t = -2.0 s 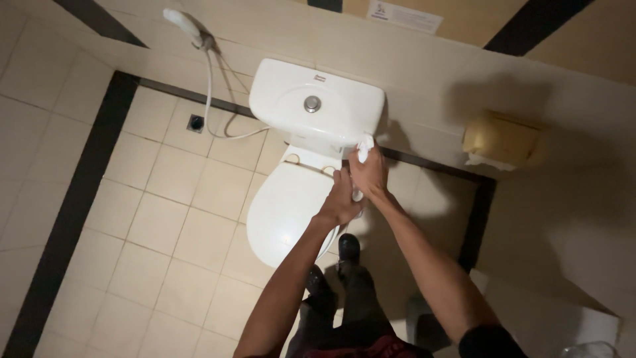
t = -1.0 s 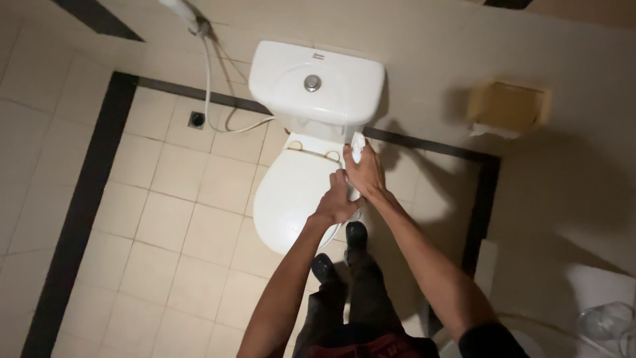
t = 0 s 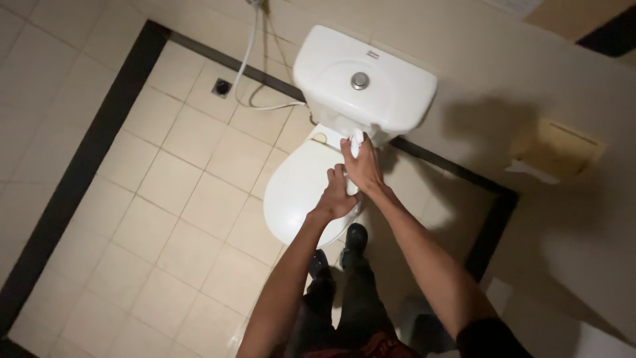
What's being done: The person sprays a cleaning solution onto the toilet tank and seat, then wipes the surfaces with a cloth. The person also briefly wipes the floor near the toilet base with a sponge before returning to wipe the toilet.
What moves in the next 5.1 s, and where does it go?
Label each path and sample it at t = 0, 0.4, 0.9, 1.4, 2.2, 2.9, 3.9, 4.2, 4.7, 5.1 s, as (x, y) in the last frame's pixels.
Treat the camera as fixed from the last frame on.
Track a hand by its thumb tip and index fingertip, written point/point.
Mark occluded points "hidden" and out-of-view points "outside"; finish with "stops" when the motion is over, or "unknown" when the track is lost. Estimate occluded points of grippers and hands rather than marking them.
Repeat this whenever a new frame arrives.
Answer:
clear spray bottle with white trigger: (354, 169) (340, 172) (314, 178) (308, 180) (309, 188) (312, 193) (313, 192) (309, 195) (304, 202) (308, 206)
left hand: (361, 195)/(345, 167) (354, 200)/(334, 174) (322, 201)/(308, 174) (316, 201)/(307, 174) (313, 206)/(306, 178) (314, 211)/(312, 186) (316, 211)/(310, 187) (316, 213)/(307, 190) (310, 219)/(299, 194) (314, 224)/(303, 196)
right hand: (343, 141)/(349, 139) (328, 149)/(336, 146) (297, 154)/(307, 147) (294, 160)/(305, 148) (299, 161)/(305, 160) (304, 165)/(310, 169) (305, 164)/(309, 167) (299, 169)/(304, 171) (293, 177)/(295, 180) (297, 181)/(301, 189)

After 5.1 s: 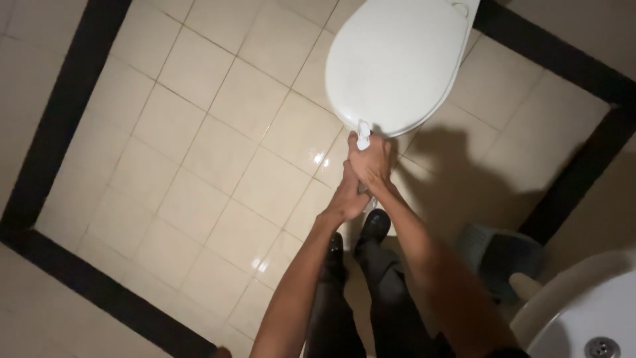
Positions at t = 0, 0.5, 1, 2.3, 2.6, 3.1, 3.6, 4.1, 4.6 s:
clear spray bottle with white trigger: (366, 167) (370, 169) (370, 179) (345, 160) (348, 158) (338, 173) (349, 186) (358, 194) (334, 229)
left hand: (374, 190)/(356, 153) (372, 193)/(363, 161) (369, 202)/(364, 171) (351, 183)/(337, 153) (360, 176)/(344, 147) (348, 192)/(333, 164) (357, 207)/(344, 178) (366, 215)/(354, 186) (353, 253)/(331, 207)
right hand: (353, 133)/(356, 143) (364, 133)/(371, 132) (369, 141)/(371, 154) (334, 129)/(340, 126) (336, 127)/(342, 126) (327, 143)/(332, 140) (338, 157)/(349, 154) (351, 162)/(362, 162) (314, 196)/(327, 176)

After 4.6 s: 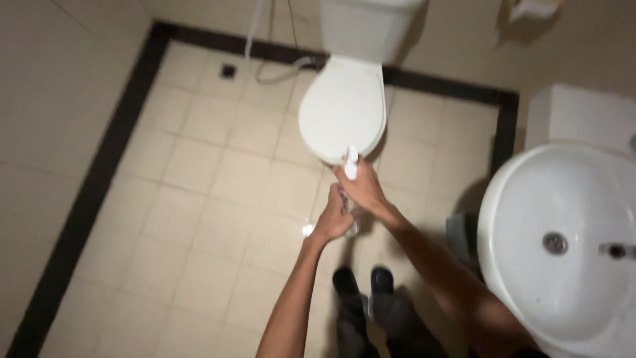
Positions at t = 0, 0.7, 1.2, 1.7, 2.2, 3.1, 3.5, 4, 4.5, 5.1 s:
clear spray bottle with white trigger: (350, 195) (330, 221) (288, 169) (186, 210) outside outside outside outside outside outside
left hand: (364, 209)/(346, 185) (350, 262)/(319, 214) (311, 199)/(276, 151) (220, 241)/(165, 207) outside outside outside outside outside outside
right hand: (337, 167)/(343, 160) (309, 239)/(329, 175) (277, 180)/(281, 154) (178, 220)/(182, 194) outside outside outside outside outside outside

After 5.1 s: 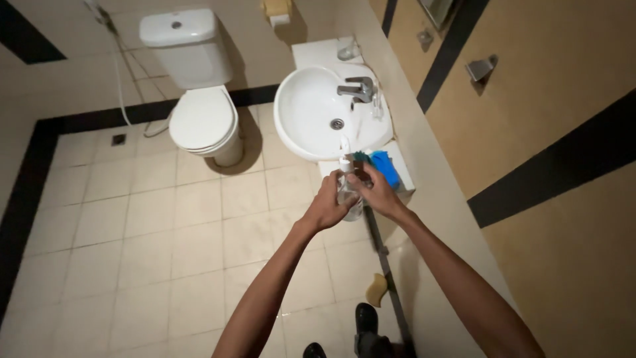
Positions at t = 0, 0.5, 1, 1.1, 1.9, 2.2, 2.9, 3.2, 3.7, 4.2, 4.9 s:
clear spray bottle with white trigger: (348, 186) (353, 181) (390, 168) (399, 160) (402, 165) (404, 163) stops
left hand: (357, 199)/(342, 171) (361, 185)/(349, 166) (399, 169)/(385, 148) (407, 162)/(394, 144) (407, 163)/(406, 151) (408, 167)/(404, 150) (402, 183)/(397, 154) (420, 206)/(416, 183) (419, 253)/(428, 230) (364, 281)/(380, 264) (350, 292)/(363, 282)
right hand: (349, 178)/(347, 167) (358, 176)/(358, 166) (400, 162)/(399, 151) (413, 158)/(411, 142) (407, 177)/(416, 160) (404, 178)/(416, 160) (430, 195)/(445, 179) (457, 226)/(471, 207) (468, 272)/(486, 257) (400, 319)/(420, 313) (362, 310)/(383, 312)

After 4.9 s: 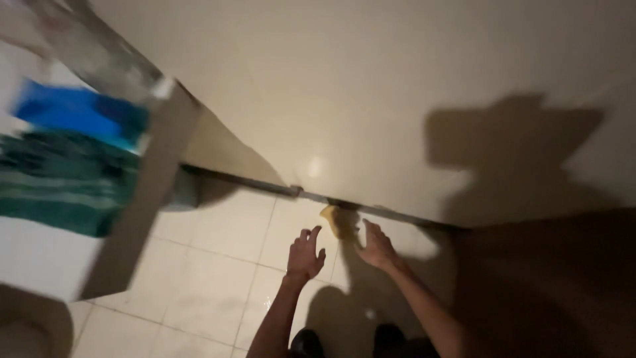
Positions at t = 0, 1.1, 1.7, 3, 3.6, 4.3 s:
yellow sponge: (340, 222) (320, 227) (316, 229) (326, 208) (335, 216) (185, 8)
left hand: (323, 251)/(318, 226) (328, 256)/(320, 230) (323, 245)/(310, 236) (330, 229)/(309, 209) (339, 237)/(319, 207) (19, 139)/outside
right hand: (353, 245)/(366, 218) (332, 244)/(337, 227) (328, 247)/(333, 231) (358, 223)/(356, 209) (353, 226)/(347, 202) (219, 100)/outside

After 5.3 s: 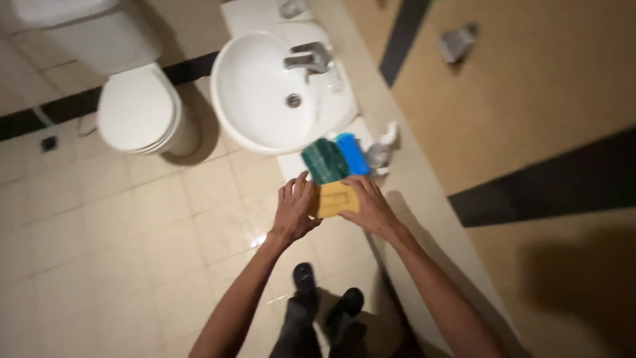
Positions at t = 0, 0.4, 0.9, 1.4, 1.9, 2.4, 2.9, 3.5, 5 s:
yellow sponge: (333, 199) (286, 169) (282, 160) stops
left hand: (319, 221)/(312, 181) (290, 192)/(266, 179) (301, 178)/(267, 171) (308, 178)/(272, 169) (298, 194)/(277, 172) (291, 191)/(280, 173) (289, 188)/(282, 161) stops
right hand: (342, 214)/(345, 181) (303, 173)/(297, 149) (291, 174)/(283, 153) (304, 174)/(287, 163) (303, 173)/(287, 162) (303, 176)/(291, 160) (301, 172)/(285, 153) stops

